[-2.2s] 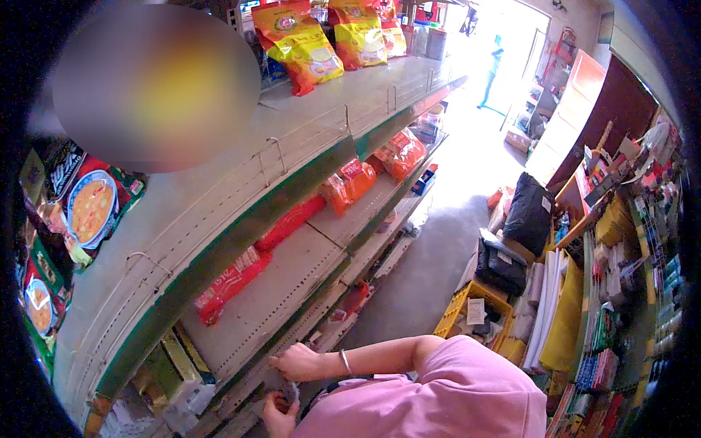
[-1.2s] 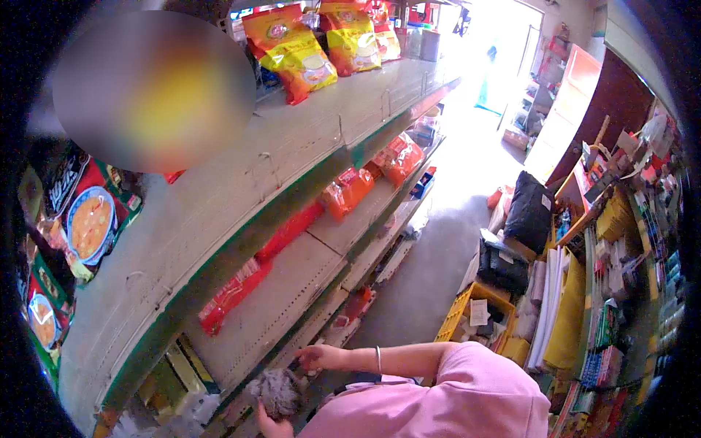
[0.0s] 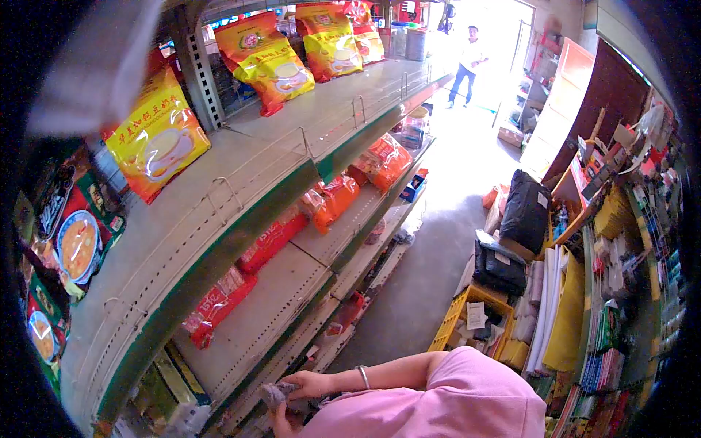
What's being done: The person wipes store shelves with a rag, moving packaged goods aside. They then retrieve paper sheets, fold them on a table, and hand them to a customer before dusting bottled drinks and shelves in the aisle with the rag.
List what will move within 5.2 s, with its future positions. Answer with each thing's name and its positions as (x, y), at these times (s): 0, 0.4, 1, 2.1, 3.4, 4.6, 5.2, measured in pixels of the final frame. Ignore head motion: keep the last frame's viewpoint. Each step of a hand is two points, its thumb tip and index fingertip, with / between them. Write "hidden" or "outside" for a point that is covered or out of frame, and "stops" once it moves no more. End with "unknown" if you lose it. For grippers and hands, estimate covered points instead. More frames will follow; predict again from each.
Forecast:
gray cleaning rag: (279, 396) (277, 399) (282, 399) (320, 343) (480, 162) (466, 88) (462, 80)
left hand: (279, 397)/(286, 394) (274, 399)/(285, 393) (274, 395)/(284, 389) (296, 339)/(321, 334) (484, 158)/(481, 165) (467, 86)/(466, 88) (451, 103)/(450, 105)
right hand: (288, 398)/(279, 387) (290, 403)/(265, 386) (300, 403)/(269, 392) (330, 355)/(320, 344) (471, 304)/(464, 309) (494, 148)/(493, 149) (488, 91)/(488, 92)

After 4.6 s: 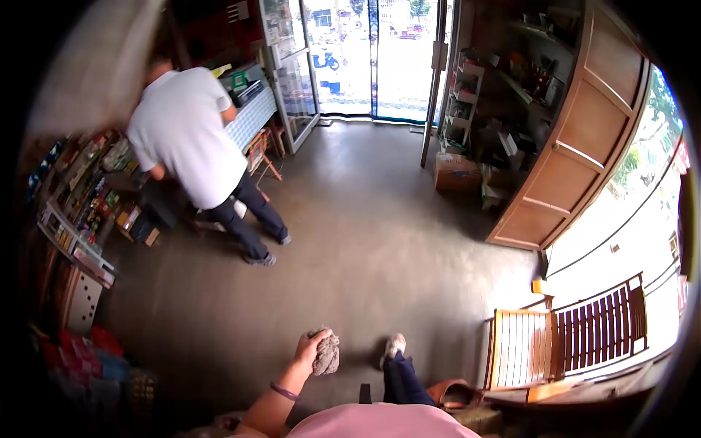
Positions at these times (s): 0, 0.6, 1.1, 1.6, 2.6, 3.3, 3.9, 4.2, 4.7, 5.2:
gray cleaning rag: (325, 353) (339, 170) (345, 118) (351, 94) (339, 37) (341, 45) (324, 40) (312, 33) (303, 30) hidden
blue mesh curtain panel: (403, 66) (403, 66) (403, 66) (403, 66) (436, 59) hidden hidden hidden hidden hidden
blue mesh curtain panel: (342, 60) (342, 60) (342, 60) (342, 60) (344, 65) (314, 47) stops
left hand: (328, 331)/(329, 334) (318, 281)/(318, 287) (349, 114)/(346, 118) (353, 91)/(350, 92) (337, 36)/(339, 38) (340, 44)/(340, 44) (322, 40)/(323, 41) (311, 32)/(312, 34) (302, 28)/(303, 29) (294, 28)/(295, 29)
right hand: (436, 415)/(435, 418) (419, 162)/(419, 163) (426, 177)/(428, 182) (388, 69)/(387, 70) (414, 43)/(416, 43) (374, 62)/(374, 64) (337, 58)/(337, 59) (325, 60)/(324, 61) (289, 59)/(288, 60) (255, 52)/(253, 53)

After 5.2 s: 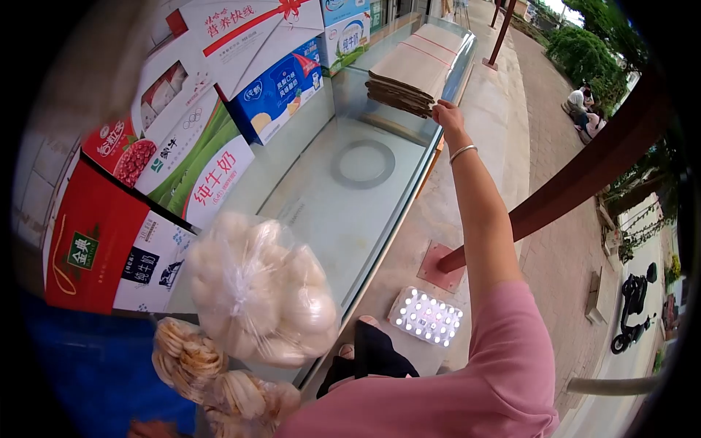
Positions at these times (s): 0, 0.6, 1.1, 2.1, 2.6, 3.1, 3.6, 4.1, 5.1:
gray cleaning rag: hidden hidden (184, 413) hidden hidden hidden outside outside (68, 349)
sheaf of brown paper sheets: (418, 61) (412, 59) (387, 83) (76, 400) hidden hidden hidden outside (58, 331)
blue mesh curtain panel: (93, 367) (93, 367) (93, 367) (93, 367) (93, 367) (93, 367) (93, 367) (67, 354) (81, 341)
left hand: outside (150, 394)/(154, 396) (153, 385)/(157, 392) unknown
right hand: (436, 107)/(437, 102) (426, 93)/(429, 99) (400, 122)/(397, 129) unknown

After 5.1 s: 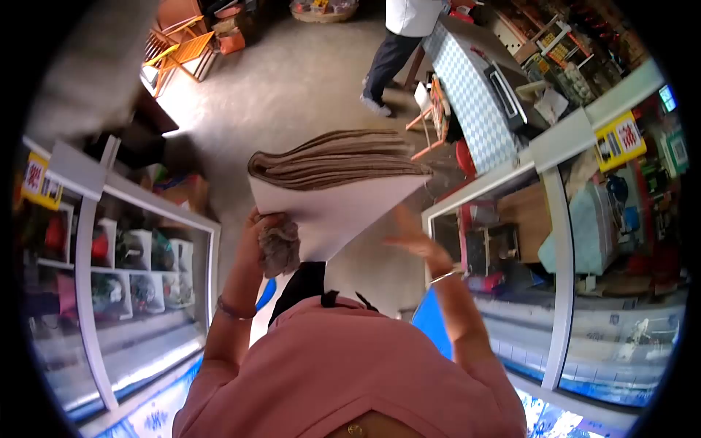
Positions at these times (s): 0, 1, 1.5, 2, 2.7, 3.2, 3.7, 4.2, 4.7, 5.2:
gray cleaning rag: (279, 246) outside outside outside outside outside (463, 10) (496, 21) (508, 33) (506, 31)
sheaf of brown paper sheets: (334, 192) outside outside outside outside outside (471, 23) (485, 26) stops
left hand: (272, 210)/(277, 209) outside outside outside outside outside (466, 11)/(469, 14) (498, 22)/(502, 24) (505, 32)/(506, 33) (506, 32)/(506, 34)
right hand: (386, 240)/(391, 203) outside outside outside outside outside (458, 16)/(462, 17) (476, 24)/(483, 25) (472, 17)/(479, 21) (453, 9)/(460, 13)

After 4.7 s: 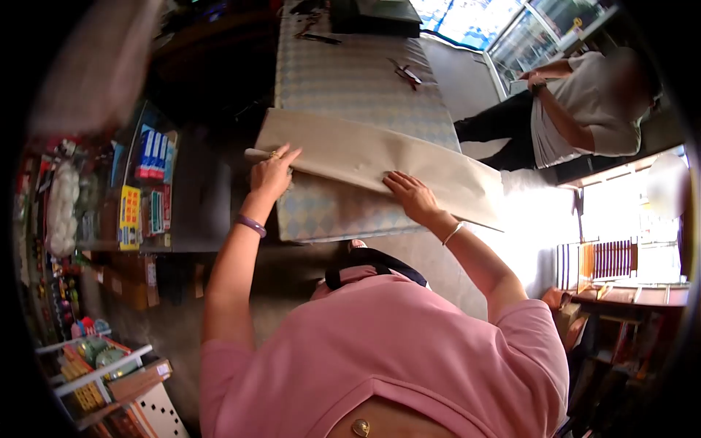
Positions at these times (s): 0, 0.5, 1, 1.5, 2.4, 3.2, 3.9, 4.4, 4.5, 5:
gray cleaning rag: (274, 166) (277, 180) (250, 173) (267, 145) (248, 253) (262, 261) (262, 265) (261, 284) (261, 283) (266, 275)
sheaf of brown paper sheets: (378, 162) (420, 124) (410, 120) (389, 100) (419, 106) (494, 125) (469, 111) (444, 69) (449, 65) (506, 81)
left hand: (285, 172)/(297, 148) (288, 162)/(294, 154) (268, 157)/(270, 149) (267, 123)/(266, 105) (237, 233)/(234, 229) (251, 245)/(246, 235) (250, 251)/(245, 241) (246, 265)/(240, 257) (246, 264)/(241, 256) (251, 254)/(246, 245)
right hand: (405, 192)/(390, 176) (460, 192)/(449, 175) (461, 180)/(458, 173) (422, 154)/(422, 146) (420, 166)/(421, 154) (505, 188)/(508, 187) (481, 170)/(482, 167) (469, 135)/(470, 131) (475, 132)/(476, 130) (508, 129)/(508, 131)

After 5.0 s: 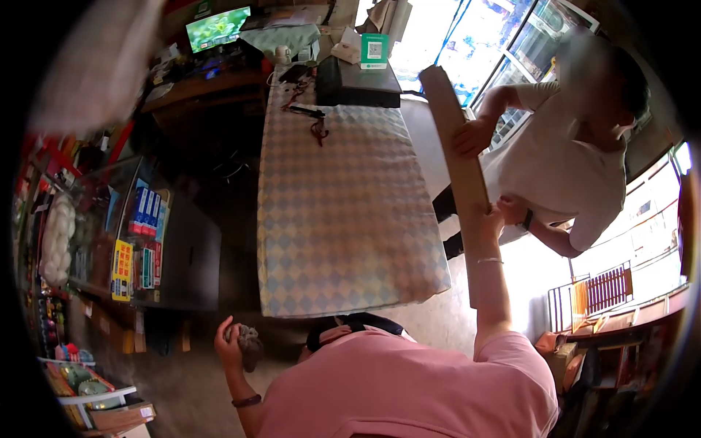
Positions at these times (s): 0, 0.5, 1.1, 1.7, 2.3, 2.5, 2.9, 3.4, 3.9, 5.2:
gray cleaning rag: (249, 346) (261, 353) (264, 361) (295, 396) (366, 400) (363, 424) outside outside outside outside
sheaf of brown paper sheets: (466, 175) (519, 129) (519, 129) (519, 129) (519, 129) hidden hidden hidden hidden hidden
left hand: (235, 327)/(231, 318) (239, 332)/(244, 322) (262, 370)/(264, 348) (286, 391)/(285, 375) (356, 405)/(358, 388) (351, 431)/(348, 417) outside outside outside outside
right hand: (480, 203)/(481, 204) (348, 256)/(347, 235) (279, 375)/(264, 367) (303, 399)/(303, 394) (382, 400)/(376, 395) (370, 406)/(364, 403) outside outside outside outside

